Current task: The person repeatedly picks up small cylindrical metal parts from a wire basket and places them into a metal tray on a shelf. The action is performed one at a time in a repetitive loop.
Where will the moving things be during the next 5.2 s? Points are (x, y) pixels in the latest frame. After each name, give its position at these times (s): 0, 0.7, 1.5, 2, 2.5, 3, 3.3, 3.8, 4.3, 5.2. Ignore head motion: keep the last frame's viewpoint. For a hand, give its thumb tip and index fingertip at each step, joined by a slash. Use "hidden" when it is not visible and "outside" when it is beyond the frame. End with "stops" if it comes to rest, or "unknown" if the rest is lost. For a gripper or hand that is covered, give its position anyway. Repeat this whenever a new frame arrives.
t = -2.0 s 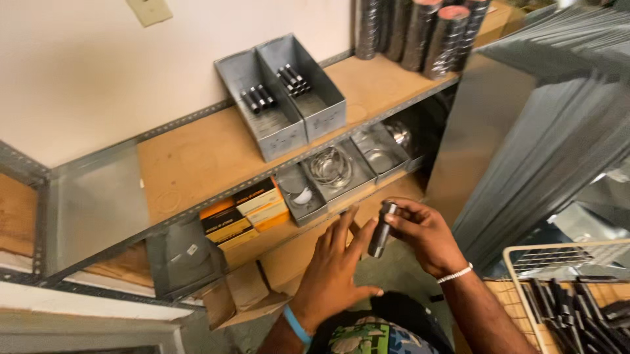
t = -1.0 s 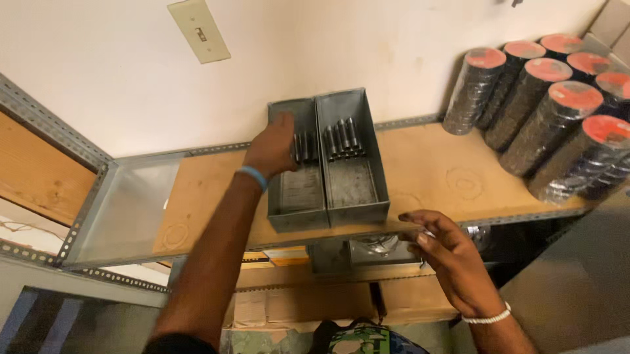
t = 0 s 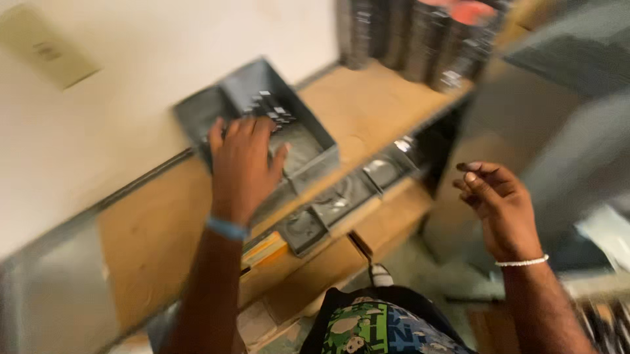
slim dark metal pipe nipple: hidden hidden hidden (554, 270) (366, 234) (298, 132) hidden hidden hidden hidden
left hand: (284, 150)/(271, 143) (476, 302)/(471, 283) (465, 324)/(454, 310) (379, 282)/(357, 254) (378, 283)/(360, 222) (328, 147)/(290, 107) (263, 127)/(251, 91) (259, 121)/(268, 105) (408, 227)/(407, 202) (569, 353)/(563, 332)
right hand: (467, 178)/(467, 170) outside (546, 337)/(543, 333) (559, 280)/(551, 277) (376, 248)/(370, 237) (356, 165)/(341, 153) (366, 136)/(356, 137) (383, 128)/(376, 124) (493, 231)/(499, 217) (581, 347)/(599, 349)

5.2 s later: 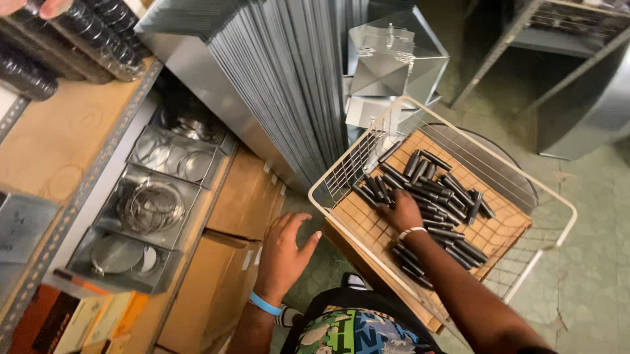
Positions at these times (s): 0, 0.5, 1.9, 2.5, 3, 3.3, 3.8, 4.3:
left hand: (316, 232)/(310, 218) (281, 242)/(275, 230) outside outside outside (100, 231)/(86, 206) (236, 221)/(227, 199) (295, 227)/(282, 209)
right hand: (377, 208)/(389, 199) (373, 204)/(387, 196) (66, 176)/(61, 175) (48, 154)/(47, 158) (125, 166)/(126, 155) (209, 191)/(214, 173) (347, 193)/(356, 180) (356, 193)/(362, 182)

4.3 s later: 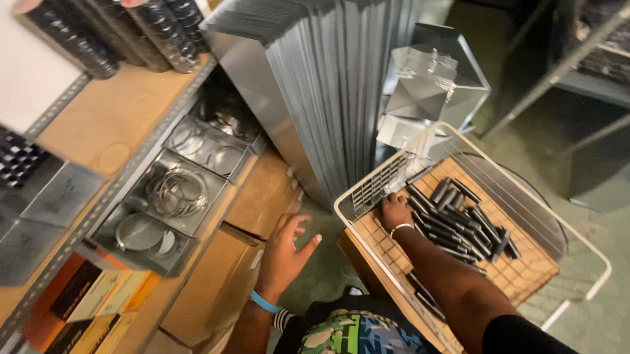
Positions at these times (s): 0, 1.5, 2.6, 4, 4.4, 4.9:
left hand: (318, 239)/(307, 218) (144, 284)/(105, 220) (58, 160)/(23, 133) (260, 237)/(254, 208) (325, 232)/(315, 210) (316, 245)/(304, 228)
right hand: (376, 213)/(384, 202) (134, 231)/(134, 217) (147, 132)/(143, 137) (343, 219)/(351, 210) (390, 218)/(400, 200) (397, 224)/(394, 213)

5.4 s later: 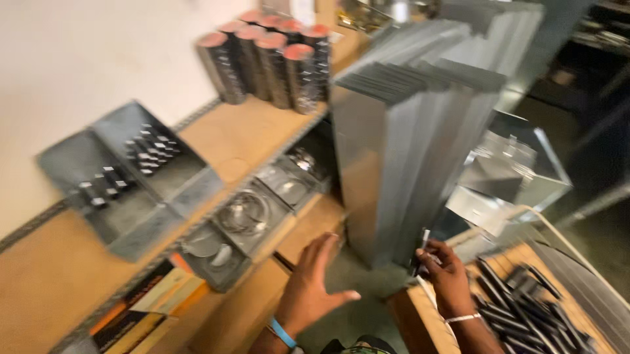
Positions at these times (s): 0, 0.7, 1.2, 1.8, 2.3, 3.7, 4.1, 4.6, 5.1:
slim dark metal pipe nipple: (420, 252) (236, 205) (149, 148) hidden hidden hidden hidden hidden hidden
left hand: (354, 289)/(330, 233) (248, 230)/(221, 180) (159, 162)/(134, 125) (145, 164)/(139, 146) (186, 161)/(175, 141) (441, 324)/(431, 289) (426, 338)/(414, 305) (402, 330)/(390, 298) (360, 297)/(353, 253)
right hand: (421, 252)/(425, 243) (241, 201)/(234, 197) (218, 121)/(218, 112) (214, 129)/(212, 124) (265, 137)/(269, 129) outside (487, 351)/(497, 344) (488, 350)/(505, 346) (464, 314)/(472, 303)

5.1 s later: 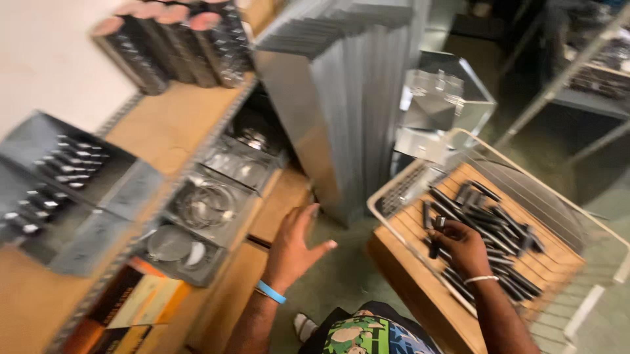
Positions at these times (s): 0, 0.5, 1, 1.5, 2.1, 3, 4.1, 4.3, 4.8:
slim dark metal pipe nipple: (436, 237) (265, 227) (93, 167) hidden hidden hidden hidden hidden hidden
slim dark metal pipe nipple: hidden hidden hidden hidden hidden hidden (466, 258) (442, 232) (296, 239)
left hand: (330, 241)/(315, 203) (279, 261)/(259, 199) (135, 172)/(63, 138) (105, 172)/(72, 147) (104, 144)/(90, 129) (358, 218)/(352, 194) (397, 247)/(388, 224) (386, 256)/(377, 218) (305, 267)/(289, 204)
right hand: (429, 234)/(435, 223) (266, 220)/(261, 219) (206, 169)/(199, 166) (196, 130)/(190, 132) (214, 122)/(209, 130) (458, 239)/(469, 236) (459, 260)/(463, 250) (446, 227)/(453, 218) (302, 219)/(295, 206)

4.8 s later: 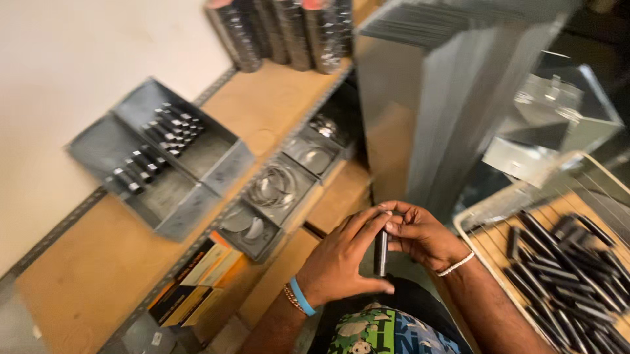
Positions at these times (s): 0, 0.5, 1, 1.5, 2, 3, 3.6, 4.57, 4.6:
slim dark metal pipe nipple: (381, 249) (261, 159) hidden hidden hidden hidden hidden hidden hidden
left hand: (394, 285)/(386, 214) (280, 180)/(254, 130) (176, 143)/(156, 123) (180, 134)/(168, 115) (330, 173)/(329, 149) (487, 284)/(483, 261) (432, 268)/(431, 251) (323, 183)/(301, 133) (316, 176)/(293, 127)
right hand: (386, 227)/(377, 210) (312, 151)/(304, 150) (289, 115)/(282, 117) (303, 108)/(298, 112) (432, 159)/(427, 159) (490, 279)/(495, 261) (503, 266)/(507, 255) (304, 163)/(302, 153) (297, 158)/(294, 148)

